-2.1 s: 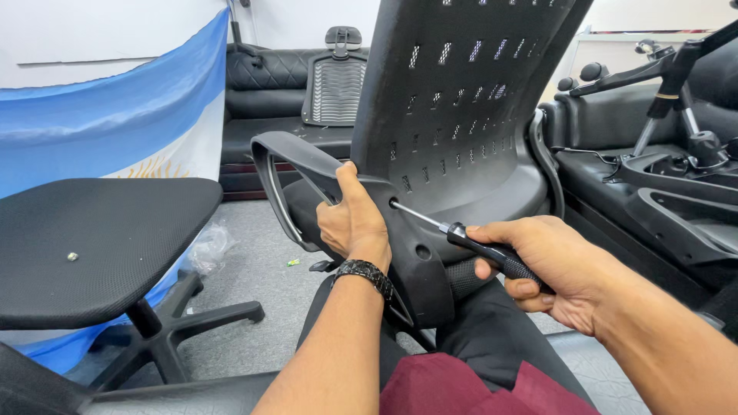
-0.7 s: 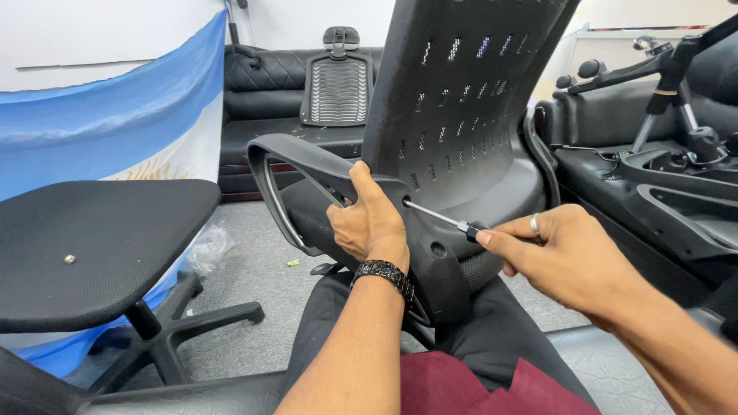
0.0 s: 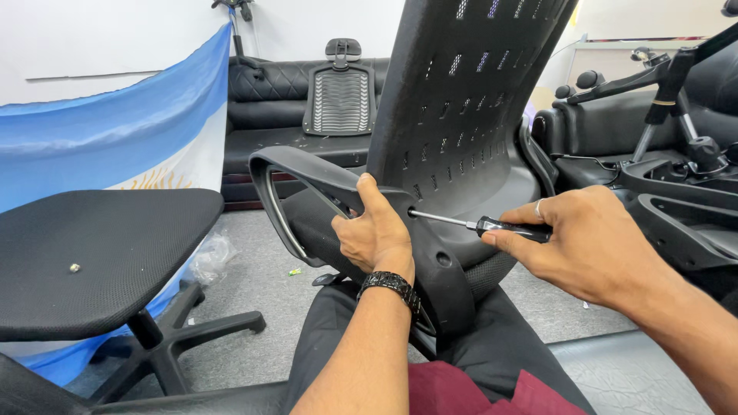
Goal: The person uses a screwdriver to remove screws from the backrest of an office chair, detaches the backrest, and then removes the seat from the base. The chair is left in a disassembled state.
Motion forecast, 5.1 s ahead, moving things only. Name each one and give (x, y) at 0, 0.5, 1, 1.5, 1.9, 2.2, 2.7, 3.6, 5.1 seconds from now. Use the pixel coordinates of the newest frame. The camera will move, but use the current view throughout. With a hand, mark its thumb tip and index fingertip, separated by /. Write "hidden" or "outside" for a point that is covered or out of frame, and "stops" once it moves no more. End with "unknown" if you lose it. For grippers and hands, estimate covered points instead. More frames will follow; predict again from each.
black-handled screwdriver: (487, 226) (496, 244) (494, 251) (486, 237) (494, 249) (487, 229) (487, 238) (490, 239) (492, 230)
left hand: (367, 173)/(358, 218) (377, 168)/(305, 158) (416, 177)/(374, 178) (414, 172)/(377, 173) (415, 169)/(383, 173) (415, 166)/(373, 176) stops
right hand: (497, 241)/(515, 221) (504, 234)/(507, 251) (508, 230)/(506, 261) (496, 254)/(512, 245) (492, 239)/(505, 283) (486, 242)/(515, 236) (506, 251)/(511, 258) (505, 238)/(533, 267) (509, 228)/(530, 254)

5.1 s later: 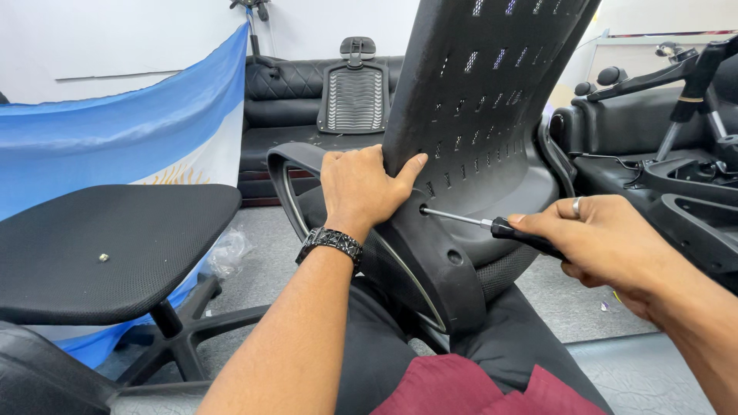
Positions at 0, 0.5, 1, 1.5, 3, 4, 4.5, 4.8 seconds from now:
right hand: (523, 226)/(543, 252) (527, 225)/(541, 252) (527, 230)/(536, 247) (523, 227)/(532, 243) (528, 232)/(529, 263) (519, 236)/(552, 259) (513, 240)/(541, 254) (517, 244)/(526, 254)

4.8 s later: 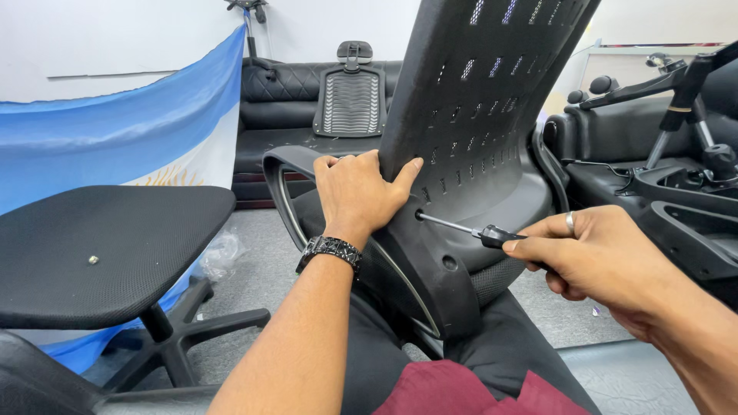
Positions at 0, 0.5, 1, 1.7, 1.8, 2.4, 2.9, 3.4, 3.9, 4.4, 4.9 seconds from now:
right hand: (512, 248)/(520, 258) (512, 243)/(540, 270) (508, 245)/(529, 261) (510, 242)/(536, 263) (515, 239)/(525, 260) (513, 254)/(534, 255) (503, 254)/(527, 246) (506, 259)/(524, 255) (501, 258)/(521, 266) (502, 257)/(521, 267) (505, 264)/(525, 273)

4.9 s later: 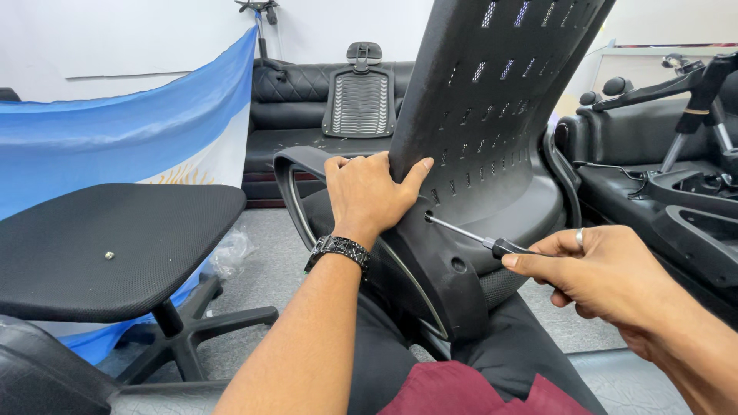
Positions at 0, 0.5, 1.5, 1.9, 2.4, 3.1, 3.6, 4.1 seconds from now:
black-handled screwdriver: (505, 249) (514, 253) (522, 255) (525, 249) (525, 248) (523, 247) (517, 250) (519, 223)
small metal screw: hidden (429, 216) (431, 212) (440, 215) (433, 206) (432, 198) (386, 226) (441, 282)
left hand: (430, 164)/(396, 181) (430, 163)/(394, 179) (430, 156)/(392, 144) (409, 172)/(389, 143) (432, 207)/(426, 194) (427, 196)/(437, 199) (402, 184)/(410, 183) (445, 232)/(444, 242)
right hand: (513, 265)/(533, 274) (523, 266)/(543, 283) (532, 268)/(549, 289) (537, 263)/(552, 286) (541, 261)/(553, 278) (537, 260)/(555, 288) (547, 250)/(554, 287) (519, 241)/(531, 270)

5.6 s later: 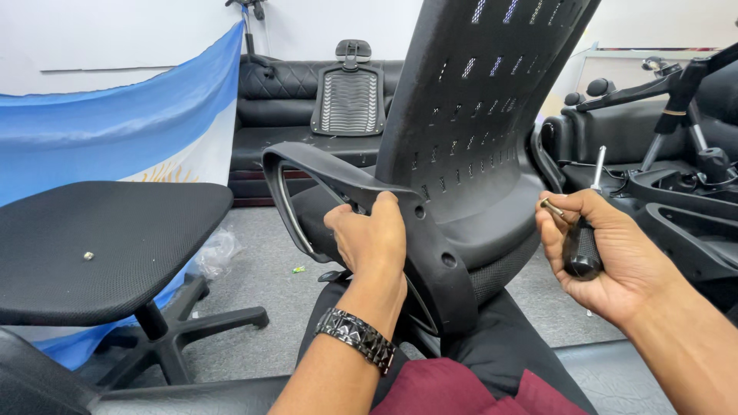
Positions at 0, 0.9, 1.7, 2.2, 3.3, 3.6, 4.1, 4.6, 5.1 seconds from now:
black-handled screwdriver: (588, 213) (710, 311) (713, 414) (643, 349) (484, 214) (500, 233) (521, 259) (524, 263) (445, 280)
small metal screw: (552, 209) (648, 303) hidden hidden hidden hidden hidden hidden hidden
black slotted chair backrest: (479, 114) (473, 115) (471, 120) (468, 120) (455, 111) (460, 111) (455, 112) (459, 115) (420, 117)
black office chair seat with armrests and base: (426, 246) (424, 244) (420, 243) (424, 245) (426, 253) (430, 252) (431, 255) (437, 255) (418, 260)
left hand: (389, 198)/(344, 209) (434, 225)/(343, 223) (422, 234)/(336, 231) (424, 233)/(339, 231) (402, 229)/(329, 225) (402, 233)/(331, 228) (397, 232)/(324, 229) (380, 221)/(320, 213) (314, 210)/(278, 234)
right hand: (558, 198)/(553, 202) (658, 295)/(647, 297) outside (604, 366)/(626, 387) (463, 217)/(466, 243) (468, 238)/(484, 257) (488, 229)/(509, 245) (485, 225)/(505, 248) (418, 292)/(434, 311)

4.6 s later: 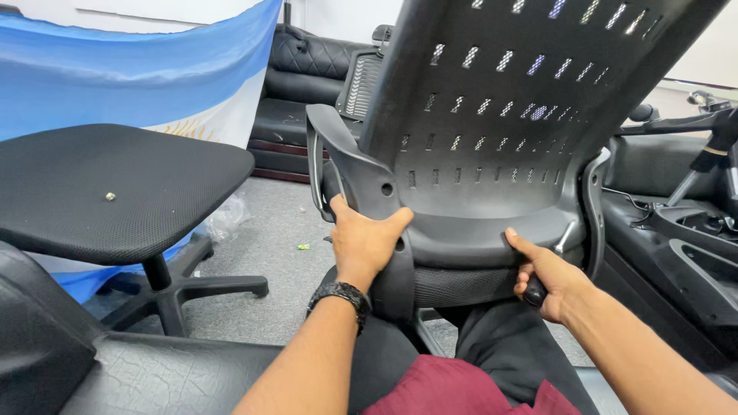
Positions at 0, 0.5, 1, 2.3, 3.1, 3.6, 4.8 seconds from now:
black-handled screwdriver: (544, 274) (464, 279) (615, 274) (599, 264) (527, 237) (515, 245) (470, 202)
black slotted chair backrest: (502, 115) (460, 113) (461, 113) (438, 155) (436, 161) (439, 158) (414, 130)
black office chair seat with armrests and base: (459, 254) (436, 257) (442, 266) (445, 258) (446, 265) (451, 262) (424, 216)
left hand: (407, 213)/(346, 198) (340, 193)/(300, 214) (420, 256)/(353, 200) (423, 217)/(393, 191) (389, 212)/(392, 201) (392, 201)/(393, 201) (385, 172)/(387, 169)
right hand: (509, 230)/(526, 257) (436, 288)/(449, 309) (569, 243)/(581, 272) (543, 257)/(564, 284) (494, 239)/(504, 239) (470, 254)/(478, 253) (436, 221)/(456, 208)

